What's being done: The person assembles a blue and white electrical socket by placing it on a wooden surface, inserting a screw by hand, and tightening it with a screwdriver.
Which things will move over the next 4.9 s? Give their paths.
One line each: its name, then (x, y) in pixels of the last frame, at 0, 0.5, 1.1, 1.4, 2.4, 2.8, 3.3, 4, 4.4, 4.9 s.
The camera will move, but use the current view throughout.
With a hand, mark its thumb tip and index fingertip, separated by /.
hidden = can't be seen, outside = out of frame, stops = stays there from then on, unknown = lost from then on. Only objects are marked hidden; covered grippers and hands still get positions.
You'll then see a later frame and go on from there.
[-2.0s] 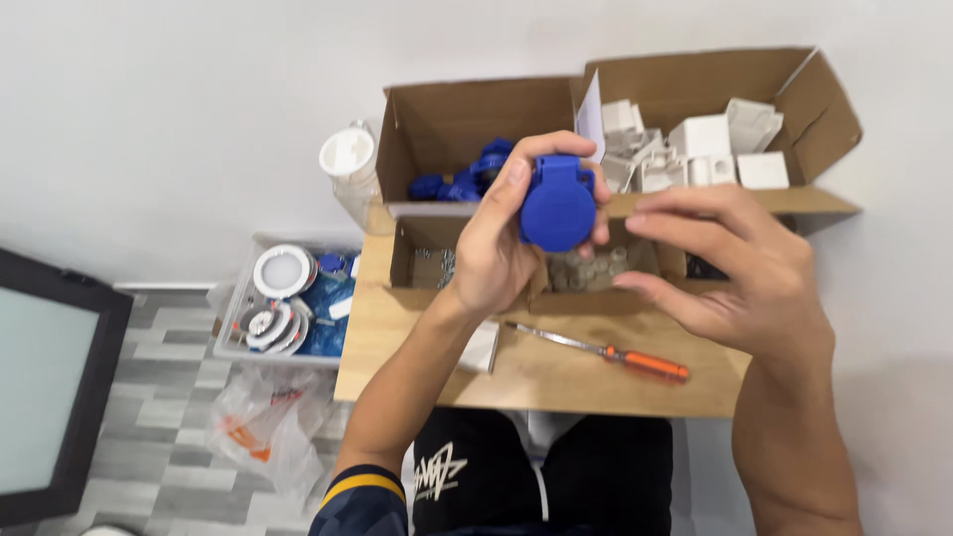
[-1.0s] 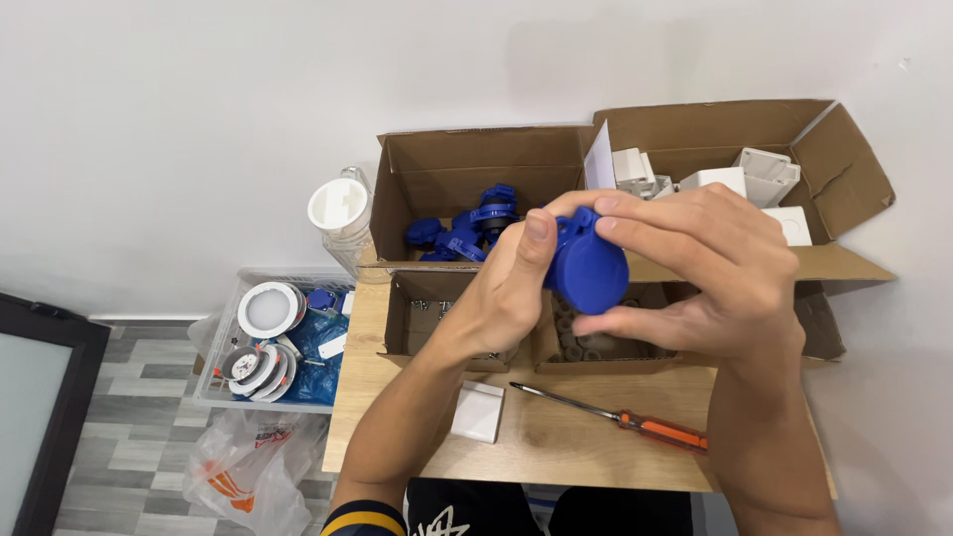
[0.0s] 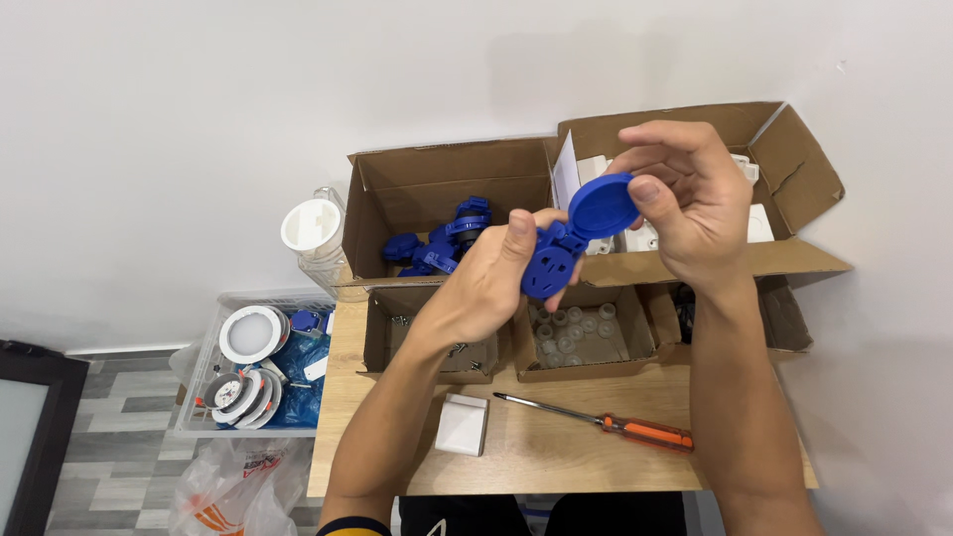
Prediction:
blue socket with hinged lid: (557, 256) (560, 254) (563, 248) (557, 248) (514, 218) (522, 227) (522, 223) (519, 212) (449, 211) (437, 234)
left hand: (524, 208)/(598, 275) (520, 200)/(602, 276) (533, 203)/(611, 234) (520, 211)/(601, 221) (539, 266)/(509, 171) (560, 269)/(530, 193) (547, 253)/(541, 199) (535, 240)/(534, 179) (444, 243)/(459, 182) (436, 249)/(444, 215)
right hand: (640, 182)/(635, 138) (627, 182)/(637, 142) (613, 222)/(639, 164) (578, 274)/(616, 201) (563, 278)/(579, 208) (570, 244)/(574, 192) (559, 235)/(559, 196) (563, 230)/(565, 210) (479, 403)/(470, 390) (481, 472)/(452, 423)

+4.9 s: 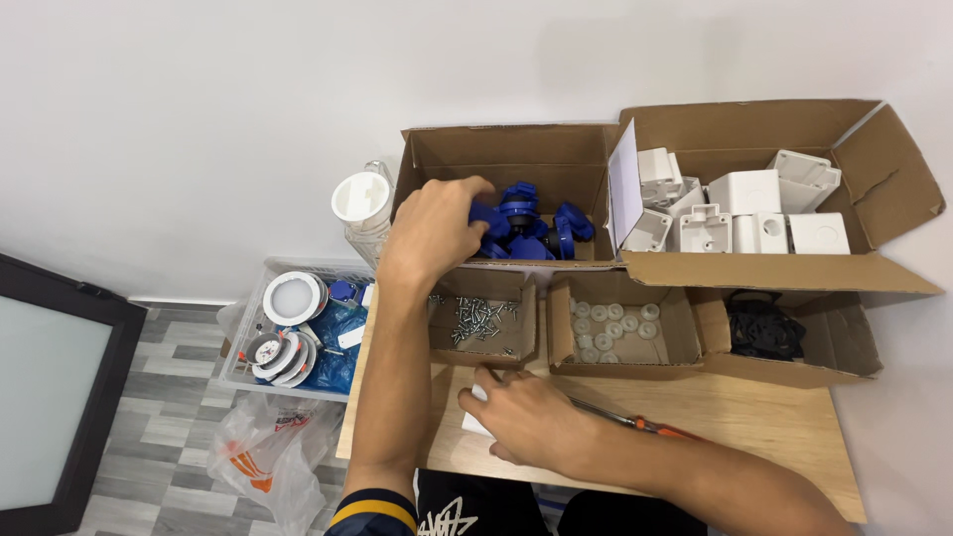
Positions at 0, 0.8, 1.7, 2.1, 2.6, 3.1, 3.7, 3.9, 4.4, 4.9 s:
blue socket with hinged lid: (484, 217) (457, 207) stops
empty white socket housing: (478, 408) (614, 244) (619, 222) (647, 237) (646, 212) (643, 212) (626, 222) (631, 230) (615, 224) (651, 174)
left hand: (480, 233)/(491, 199) (582, 248)/(616, 190) (595, 274)/(601, 174) (615, 286)/(620, 167) (612, 281)/(591, 157) (624, 301)/(631, 189) (608, 277)/(605, 180) (598, 274)/(614, 225) (609, 285)/(612, 228) (593, 234)/(601, 158)
right hand: (503, 459)/(479, 407) (607, 303)/(668, 220) (638, 287)/(655, 166) (633, 285)/(694, 173) (745, 248)/(687, 160) (662, 278)/(709, 164) (605, 305)/(698, 210) (655, 302)/(680, 164) (605, 286)/(652, 182) (666, 233)/(684, 138)

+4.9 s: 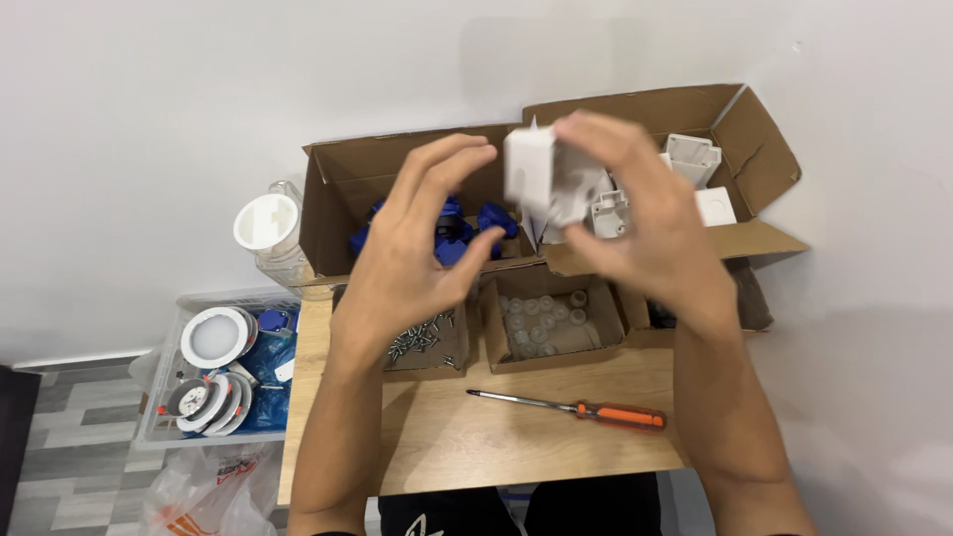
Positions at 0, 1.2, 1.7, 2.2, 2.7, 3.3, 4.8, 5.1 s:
empty white socket housing: (548, 171) hidden hidden hidden hidden hidden (660, 205) (660, 205)
assembled blue and white socket: hidden hidden hidden (268, 382) (326, 357) (294, 361) (523, 442) (522, 444)
left hand: (501, 236)/(494, 160) (635, 286)/(546, 169) (449, 364)/(421, 403) unknown
right hand: (572, 225)/(570, 135) (613, 224)/(597, 148) (587, 467)/(511, 359) outside/(344, 515) outside/(349, 509) outside/(358, 507) (520, 459)/(516, 447) (527, 463)/(506, 456)

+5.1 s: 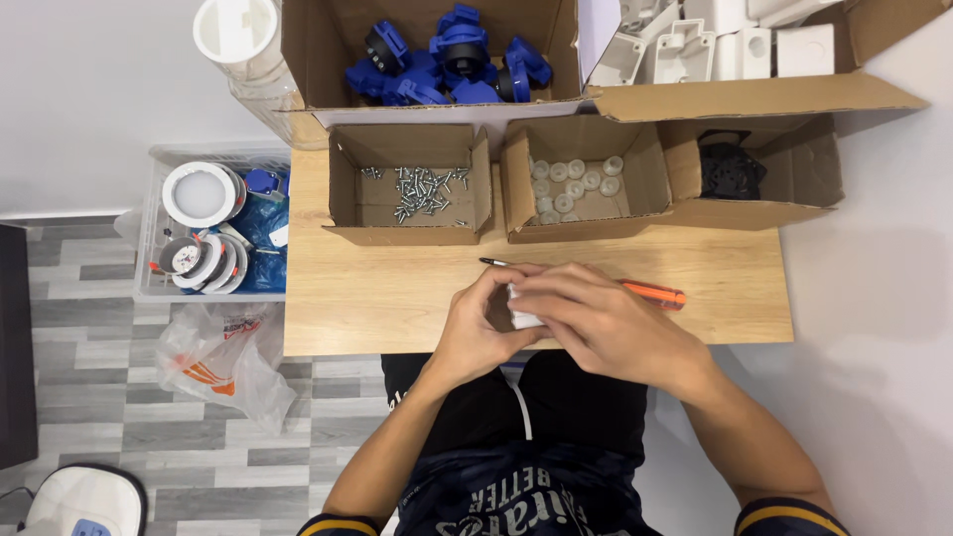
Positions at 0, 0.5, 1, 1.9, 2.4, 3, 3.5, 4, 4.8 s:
assembled blue and white socket: (529, 305) (530, 306) (532, 304) (534, 304) (537, 305) (533, 304) (528, 301) (537, 333) (652, 318)
orange-handled screwdriver: (614, 284) (614, 284) (614, 284) (614, 284) (614, 284) (614, 284) (614, 284) (614, 284) (586, 281)
left hand: (555, 339)/(534, 295) (549, 339)/(531, 292) (546, 339)/(525, 287) (550, 341)/(529, 288) (555, 341)/(531, 287) (557, 344)/(531, 287) (548, 345)/(524, 293) (548, 367)/(528, 320) (613, 410)/(606, 356)
right hand: (537, 320)/(516, 311) (537, 321)/(518, 309) (527, 324)/(516, 304) (532, 323)/(521, 312) (546, 325)/(519, 326) (546, 318)/(525, 319) (603, 243)/(612, 231) (673, 249)/(665, 224) (654, 315)/(661, 289)

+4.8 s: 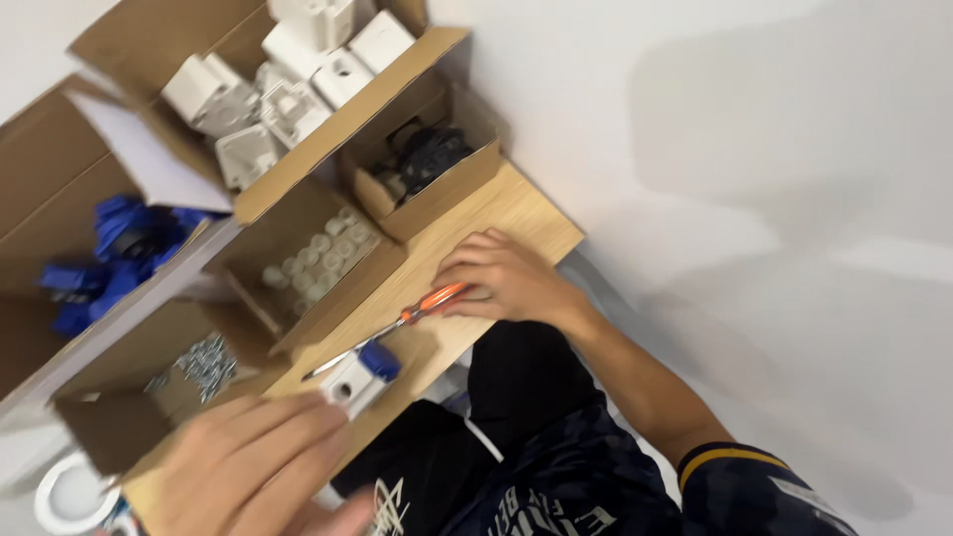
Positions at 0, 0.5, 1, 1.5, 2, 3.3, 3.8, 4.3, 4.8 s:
assembled blue and white socket: (357, 378) (382, 360) (370, 347) (373, 357) stops
orange-handled screwdriver: (405, 317) (468, 264) (543, 311) (526, 308) (530, 315) (510, 345) (498, 345) (502, 342) (506, 341)
left hand: (358, 492)/(334, 444) (424, 369)/(393, 335) (424, 373)/(387, 315) (414, 371)/(399, 329) (422, 395)/(406, 348) (418, 385)/(400, 354) stops
right hand: (444, 321)/(435, 295) (579, 282)/(583, 263) (655, 314)/(653, 300) (643, 299)/(642, 287) (646, 305)/(643, 291) (615, 319)/(603, 316) (607, 328)/(590, 299) (603, 343)/(608, 311) (600, 338)/(607, 316)

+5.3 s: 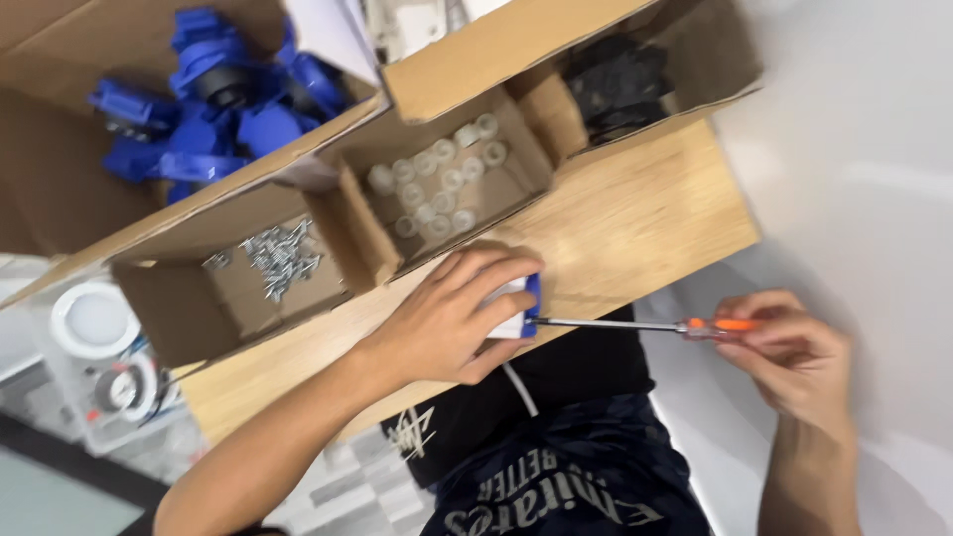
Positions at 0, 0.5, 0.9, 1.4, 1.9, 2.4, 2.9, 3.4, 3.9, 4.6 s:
assembled blue and white socket: (511, 308) (491, 307) (475, 311) (477, 313) (505, 314) (506, 319) (505, 327) (484, 323) (484, 323) (492, 332)
orange-handled screwdriver: (677, 326) (690, 346) (671, 346) (686, 354) (693, 343) (697, 343) (687, 336) (721, 340) (703, 301) (688, 297)
small metal screw: (533, 320) (556, 335) (537, 335) (547, 339) (544, 340) (548, 340) (523, 330) (510, 396) hidden hidden
left hand: (532, 345)/(529, 310) (520, 343)/(512, 311) (503, 346)/(489, 315) (501, 360)/(485, 320) (531, 341)/(526, 337) (519, 343)/(537, 349) (533, 351)/(527, 349) (495, 423)/(504, 413) (192, 324)/(209, 334) (521, 387)/(499, 300)
right hand: (725, 362)/(745, 348) (728, 375)/(739, 361) (726, 355)/(706, 351) (731, 369)/(721, 345) (735, 386)/(752, 340) (750, 371)/(764, 371) (750, 367)/(756, 343) (800, 366)/(810, 340) (779, 332)/(793, 305) (786, 319)/(782, 303)

